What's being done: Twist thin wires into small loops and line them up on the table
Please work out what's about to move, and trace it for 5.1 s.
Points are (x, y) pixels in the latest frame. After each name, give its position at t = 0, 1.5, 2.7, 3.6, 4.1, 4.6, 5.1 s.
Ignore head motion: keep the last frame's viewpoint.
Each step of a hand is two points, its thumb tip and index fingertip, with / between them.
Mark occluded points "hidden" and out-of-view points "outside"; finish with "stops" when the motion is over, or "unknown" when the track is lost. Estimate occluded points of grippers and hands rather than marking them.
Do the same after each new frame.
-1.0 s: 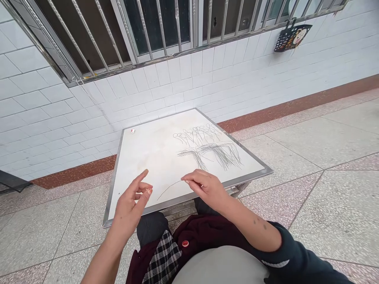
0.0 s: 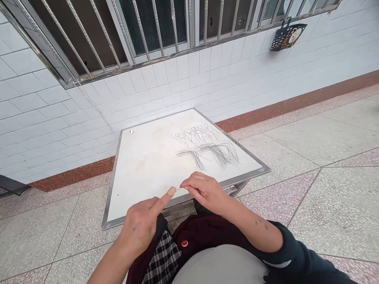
thin metal wire: (178, 189) (194, 168) (176, 187) (172, 189) (173, 189) (172, 188) (162, 187)
left hand: (153, 207)/(173, 190) (126, 191)/(124, 172) (170, 185)/(167, 166) (167, 187)/(165, 169) (167, 187)/(165, 169) (166, 185)/(163, 168) (154, 182)/(150, 167)
right hand: (188, 186)/(182, 188) (200, 172)/(197, 173) (178, 192)/(178, 192) (179, 193)/(174, 193) (181, 192)/(175, 193) (181, 192)/(174, 191) (185, 199)/(178, 199)

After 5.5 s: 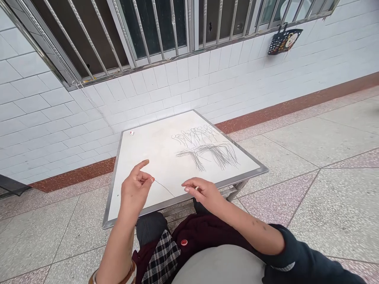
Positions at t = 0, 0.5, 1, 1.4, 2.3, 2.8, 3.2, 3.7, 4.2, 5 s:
thin metal wire: (159, 183) (174, 168) (195, 153) (195, 154) hidden hidden hidden hidden hidden hidden
thin metal wire: hidden hidden hidden hidden (178, 139) (178, 138) (168, 143) (172, 171) (175, 169) (180, 164)
left hand: (152, 177)/(146, 162) (154, 175)/(148, 165) (159, 191)/(158, 189) (161, 192)/(160, 190) (161, 191)/(160, 190) (161, 189)/(160, 188) (160, 177)/(159, 177) (165, 163)/(162, 160) (172, 167)/(167, 162) (177, 170)/(172, 160)
right hand: (190, 189)/(186, 190) (185, 178)/(185, 180) (196, 159)/(196, 162) (198, 158)/(198, 161) (185, 144)/(185, 144) (178, 144)/(180, 141) (172, 149)/(173, 151) (179, 179)/(180, 180) (178, 178)/(177, 174) (184, 169)/(183, 171)

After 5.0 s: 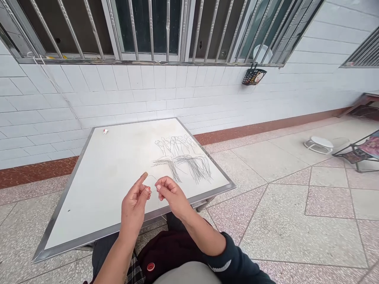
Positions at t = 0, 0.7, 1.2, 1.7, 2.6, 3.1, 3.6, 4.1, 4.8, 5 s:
thin metal wire: (154, 180) (158, 191) (160, 193) (168, 196) (166, 187) (155, 196) (155, 180) (151, 182) (149, 182) (148, 181)
left hand: (149, 187)/(146, 174) (146, 191)/(143, 178) (148, 193)/(147, 180) (148, 201)/(149, 185) (134, 214)/(137, 198) (153, 193)/(153, 180) (138, 189)/(141, 174) (135, 182)/(134, 169) (138, 187)/(138, 173) (132, 187)/(132, 174)
right hand: (157, 186)/(156, 187) (157, 188)/(153, 185) (159, 185)/(156, 185) (161, 190)/(159, 191) (169, 188)/(166, 190) (157, 194)/(152, 197) (163, 178)/(157, 181) (158, 179)/(154, 181) stops

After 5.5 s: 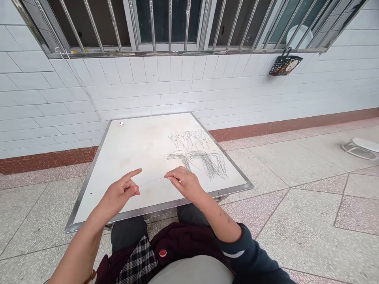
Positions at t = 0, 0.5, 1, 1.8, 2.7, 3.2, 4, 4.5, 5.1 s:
thin metal wire: (161, 178) (162, 177) (166, 176) (163, 177) (158, 179) (159, 181) (156, 182) (158, 184) (158, 188)
left hand: (139, 185)/(141, 171) (158, 179)/(161, 165) (160, 177)/(164, 162) (161, 176)/(162, 161) (155, 175)/(153, 162) (155, 178)/(152, 164) (150, 179)/(148, 166) (152, 179)/(149, 168) (150, 183)/(147, 171)
right hand: (171, 176)/(165, 178) (167, 179)/(163, 179) (171, 179)/(167, 178) (167, 180)/(165, 179) (165, 185)/(160, 182) (169, 187)/(163, 185) (172, 190)/(161, 184) (171, 189)/(163, 187) (171, 192)/(166, 191)

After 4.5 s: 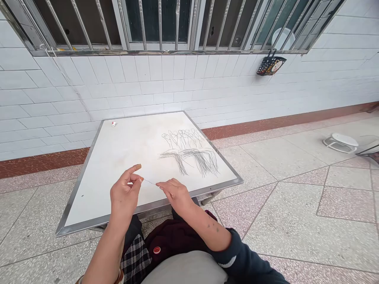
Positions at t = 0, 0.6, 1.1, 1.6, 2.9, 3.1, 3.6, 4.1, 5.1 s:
thin metal wire: (150, 182) (150, 186) (151, 190) (153, 194) (179, 175) (178, 165) (176, 154) (179, 153) hidden
left hand: (143, 177)/(140, 167) (142, 181)/(139, 170) (147, 187)/(144, 173) (153, 191)/(148, 175) (135, 199)/(133, 186) (139, 202)/(138, 192) (144, 202)/(144, 195) (142, 190)/(141, 185) (140, 180)/(139, 176)
right hand: (164, 187)/(155, 185) (163, 190)/(158, 189) (155, 197)/(154, 188) (158, 191)/(154, 192) (178, 174)/(176, 176) (179, 165)/(177, 166) (179, 156)/(176, 157) (181, 154)/(179, 154) (165, 142)/(165, 143)

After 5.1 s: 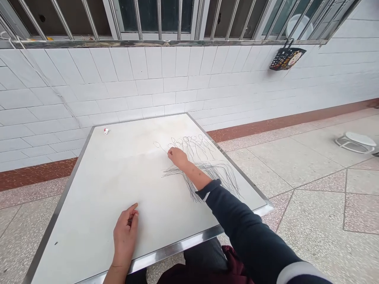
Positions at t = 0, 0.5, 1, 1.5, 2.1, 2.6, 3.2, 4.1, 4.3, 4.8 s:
thin metal wire: (163, 149) (156, 222) (167, 234) (175, 263) outside outside outside outside outside outside
left hand: (138, 214)/(137, 206) (149, 215)/(143, 202) (166, 241)/(155, 220) (167, 267)/(165, 240) outside/(177, 258) (173, 278)/(166, 242) outside/(162, 244) outside/(178, 257) outside/(181, 268) outside/(147, 253)
right hand: (168, 155)/(168, 155) (168, 233)/(170, 236) (177, 244)/(171, 241) (182, 257)/(177, 257) (184, 277)/(168, 264) (179, 256)/(169, 251) (184, 251)/(177, 251) (194, 278)/outside (194, 283)/outside (194, 267)/(182, 274)

